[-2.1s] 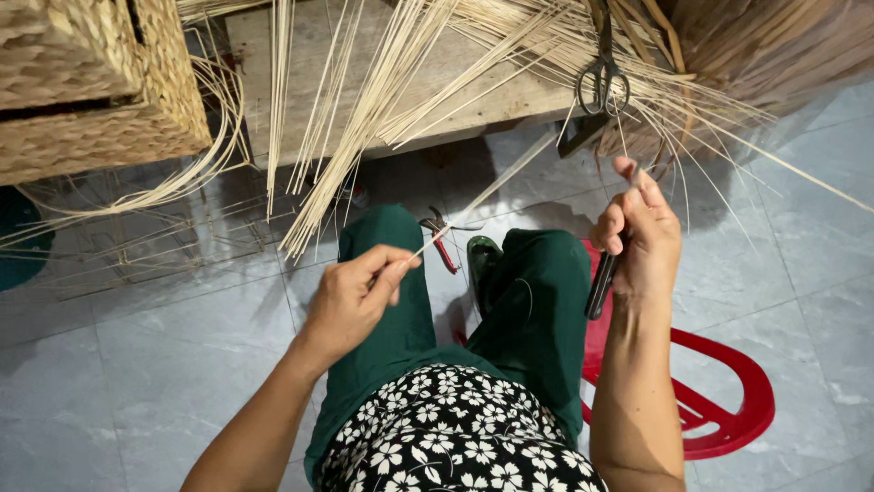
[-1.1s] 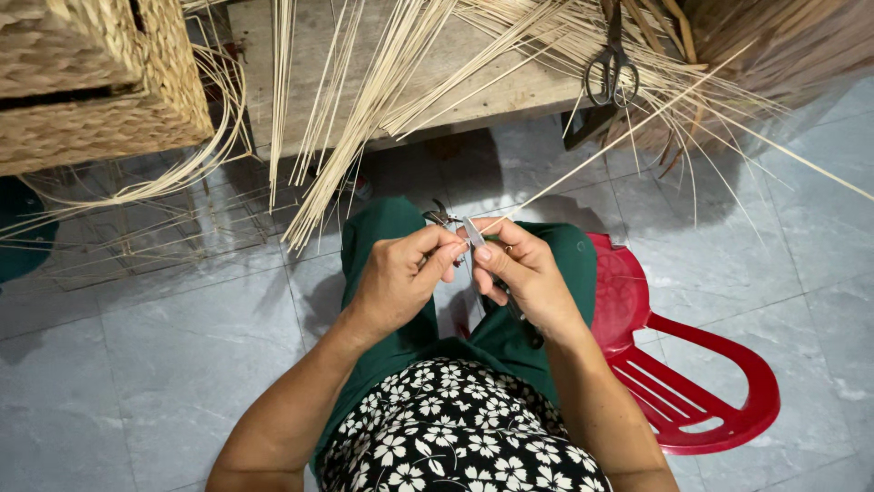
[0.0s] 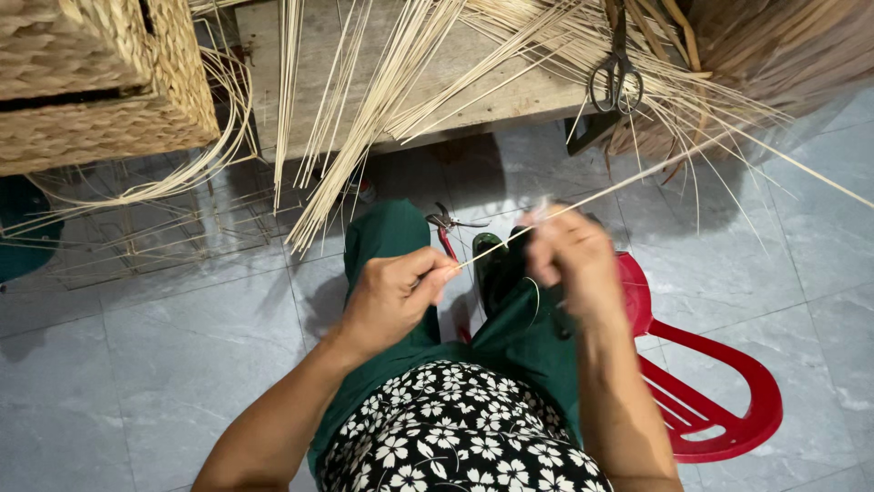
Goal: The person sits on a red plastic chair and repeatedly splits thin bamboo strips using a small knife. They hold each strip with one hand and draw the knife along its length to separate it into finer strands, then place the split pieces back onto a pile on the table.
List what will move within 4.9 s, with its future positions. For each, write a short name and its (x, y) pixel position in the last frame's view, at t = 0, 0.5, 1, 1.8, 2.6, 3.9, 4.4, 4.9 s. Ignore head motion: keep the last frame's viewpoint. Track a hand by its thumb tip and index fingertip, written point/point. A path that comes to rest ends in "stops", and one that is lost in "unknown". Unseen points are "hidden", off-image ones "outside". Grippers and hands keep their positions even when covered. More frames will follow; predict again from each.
small black-handled knife: (553, 267) (524, 281) (550, 273) (509, 285) (516, 280) (577, 280) stops
thin bamboo strip: (608, 190) (613, 183) (629, 160) (643, 137) (580, 177) (288, 91) (290, 106) (287, 103)
left hand: (449, 270)/(453, 272) (451, 263)/(455, 264) (450, 262)/(461, 256) (471, 254)/(471, 261) (447, 270)/(447, 277) (303, 190)/(299, 190) (277, 209)/(277, 206) (280, 198)/(280, 200)
right hand: (545, 223)/(528, 219) (510, 242)/(495, 231) (540, 229)/(522, 213) (491, 249)/(476, 241) (501, 243)/(485, 235) (583, 236)/(569, 222) stops

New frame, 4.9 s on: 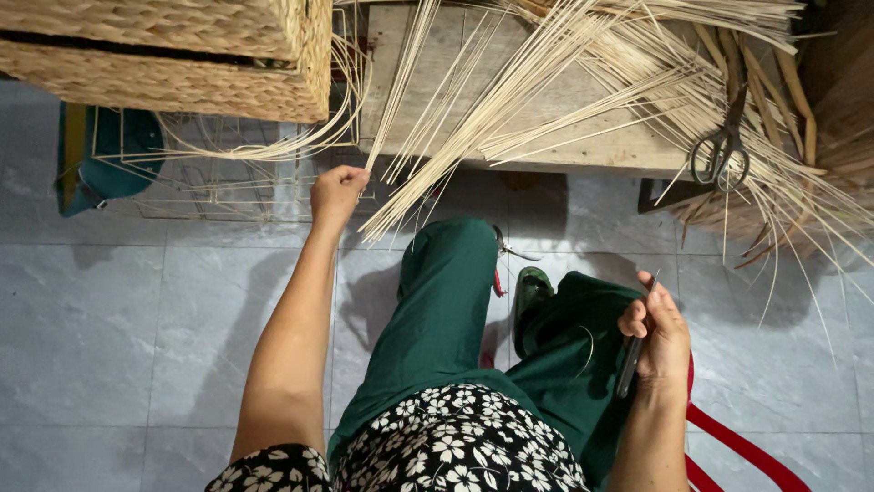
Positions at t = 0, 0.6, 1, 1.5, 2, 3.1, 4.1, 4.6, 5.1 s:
small black-handled knife: (636, 336) (630, 325) (627, 325) (625, 318) (601, 313) (593, 336) (594, 343) (672, 338) (628, 340)
thin bamboo strip: hidden hidden hidden (600, 92) (644, 180) (750, 183) (830, 235) (770, 265) (782, 258)
left hand: (366, 173)/(365, 175) (478, 156)/(478, 151) (499, 140)/(501, 131) (511, 152)/(508, 146) (528, 268)/(532, 263) (559, 287)/(557, 284) (558, 306)/(556, 299) (533, 313)/(536, 308) (538, 313)/(542, 307)
right hand: (655, 293)/(642, 276) (650, 284)/(637, 266) (648, 282)/(633, 265) (645, 277)/(631, 259) (618, 269)/(614, 246) (589, 298)/(574, 259) (591, 301)/(565, 287) (673, 288)/(647, 267) (631, 297)/(604, 283)

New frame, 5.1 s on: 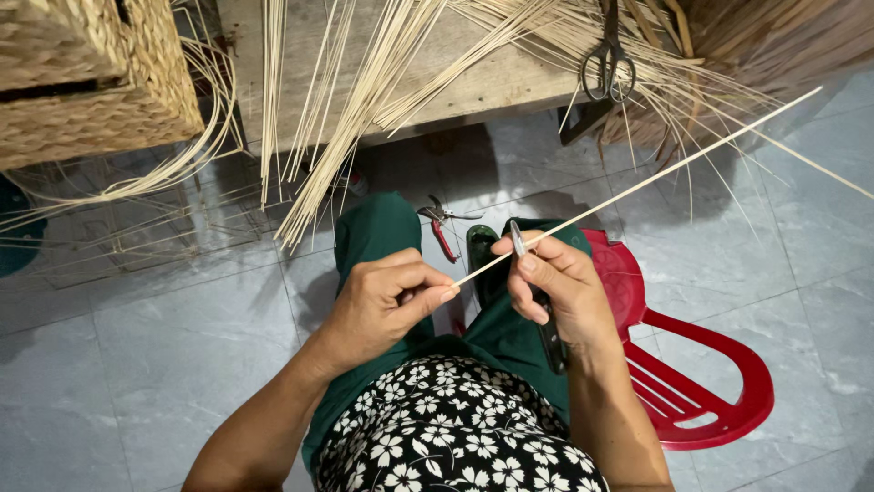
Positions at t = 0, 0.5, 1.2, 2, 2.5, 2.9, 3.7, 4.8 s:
small black-handled knife: (538, 295) (543, 304) (568, 282) (539, 287) (519, 295) (522, 288) (565, 263) (500, 302)
thin bamboo strip: (638, 184) (621, 166) (632, 143) (606, 185) (606, 188) (604, 178) (575, 191) (628, 184)
left hand: (448, 295)/(451, 288) (450, 286)/(453, 279) (437, 276)/(450, 280) (436, 280)/(441, 277) (432, 278)/(432, 275) (426, 278)/(427, 273) (419, 282)/(420, 280) (429, 277)/(429, 269)
right hand: (530, 255)/(505, 249) (535, 259)/(511, 226) (562, 240)/(540, 203) (525, 244)/(503, 236) (506, 253)/(488, 242) (514, 243)/(494, 232) (552, 215)/(533, 201) (483, 267)/(459, 248)

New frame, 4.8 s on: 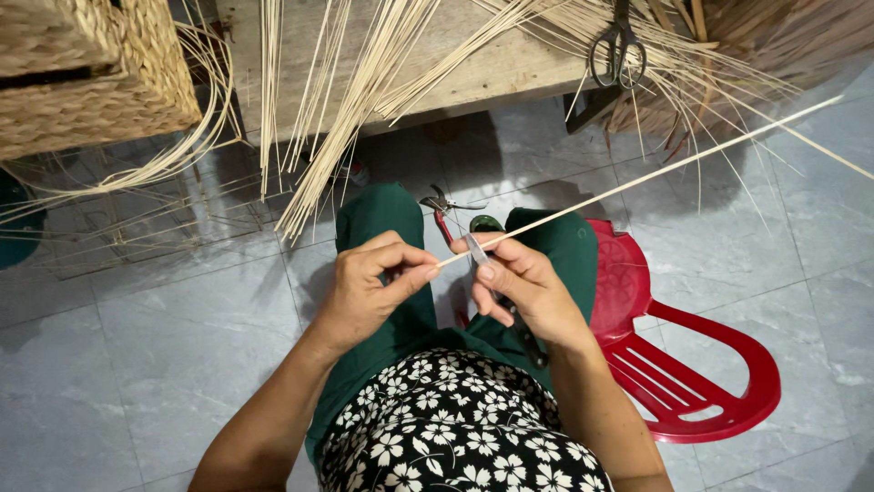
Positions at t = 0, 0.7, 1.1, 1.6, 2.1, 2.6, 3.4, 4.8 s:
small black-handled knife: (504, 299) (531, 280) (593, 255) (586, 260) (578, 261) (566, 247) (558, 243) (455, 146)
thin bamboo strip: (638, 180) (597, 196) (542, 214) (292, 83) (289, 68) hidden hidden hidden
thin bamboo strip: hidden hidden hidden hidden hidden hidden (474, 52) (436, 54)
left hand: (433, 272)/(433, 265) (414, 281)/(416, 275) (373, 284)/(377, 278) (318, 191)/(318, 193) (304, 158)/(301, 161) (381, 128)/(377, 120) (398, 125)/(394, 122) (406, 152)/(406, 144)
right hand: (488, 263)/(464, 244) (514, 240)/(491, 230) (600, 194)/(582, 181) (597, 211)/(581, 196) (583, 217)/(566, 204) (569, 205)/(552, 189) (565, 199)/(548, 185) (443, 107)/(442, 115)

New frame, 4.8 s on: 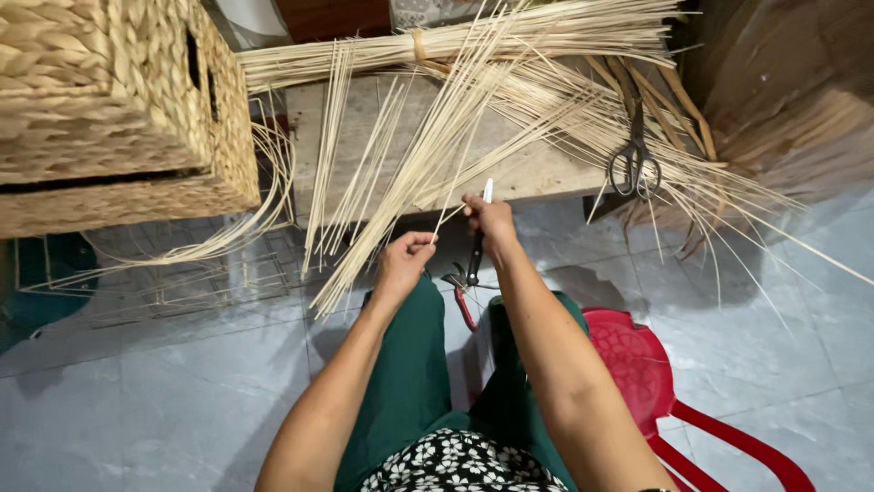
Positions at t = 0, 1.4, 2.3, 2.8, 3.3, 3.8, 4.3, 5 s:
small black-handled knife: (479, 232) (509, 335) (535, 385) (546, 389) (545, 389) (539, 397) stops
thin bamboo strip: (463, 157) (476, 275) hidden hidden hidden hidden hidden hidden
left hand: (432, 246)/(432, 237) (381, 296)/(380, 291) (500, 325)/(489, 315) (514, 328)/(501, 319) (516, 331)/(506, 320) (517, 333)/(510, 321) (513, 327)/(512, 322) (514, 324)/(510, 317)
right hand: (468, 196)/(466, 204) (511, 280)/(489, 275) (543, 364)/(525, 296) (557, 353)/(525, 299) (550, 362)/(539, 303) (541, 367)/(535, 321) (539, 361)/(534, 317) (538, 358)/(535, 315)

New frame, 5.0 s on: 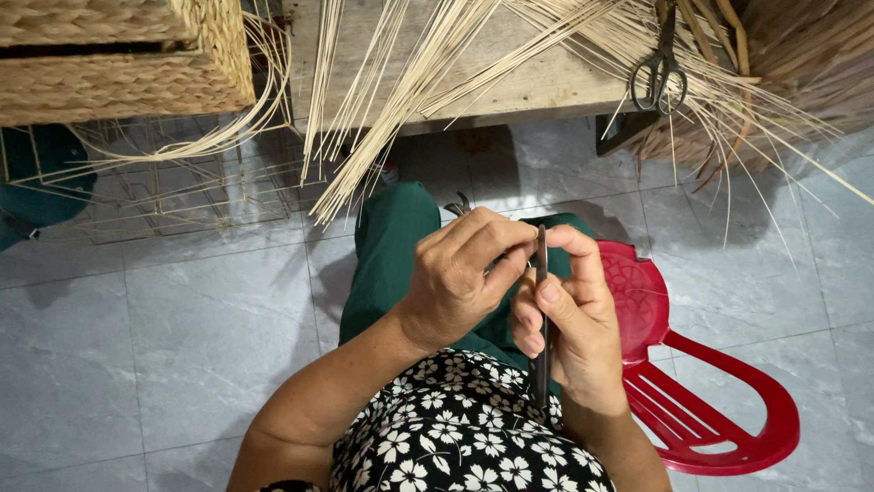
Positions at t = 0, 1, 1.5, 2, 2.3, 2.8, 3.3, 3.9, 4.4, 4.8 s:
small black-handled knife: (541, 317) (544, 312) (544, 309) (543, 303) (538, 303) (531, 304) (533, 302) (534, 301) (524, 305) (513, 306)
thin bamboo strip: hidden hidden hidden hidden hidden hidden hidden (522, 236) (513, 224) (492, 226)
left hand: (527, 243)/(528, 231) (529, 241)/(527, 230) (531, 240)/(533, 231) (528, 235)/(524, 226) (528, 236)/(531, 230) (516, 233)/(514, 231) (516, 238)/(512, 228) (512, 229)/(508, 227) (511, 231)/(502, 225) (490, 235)/(482, 231)
right hand: (547, 281)/(548, 241) (555, 270)/(546, 235) (555, 265)/(546, 236) (560, 259)/(544, 230) (550, 262)/(542, 232) (538, 264)/(531, 235) (548, 263)/(529, 241) (550, 264)/(526, 239) (521, 271)/(514, 229) (504, 267)/(498, 230)

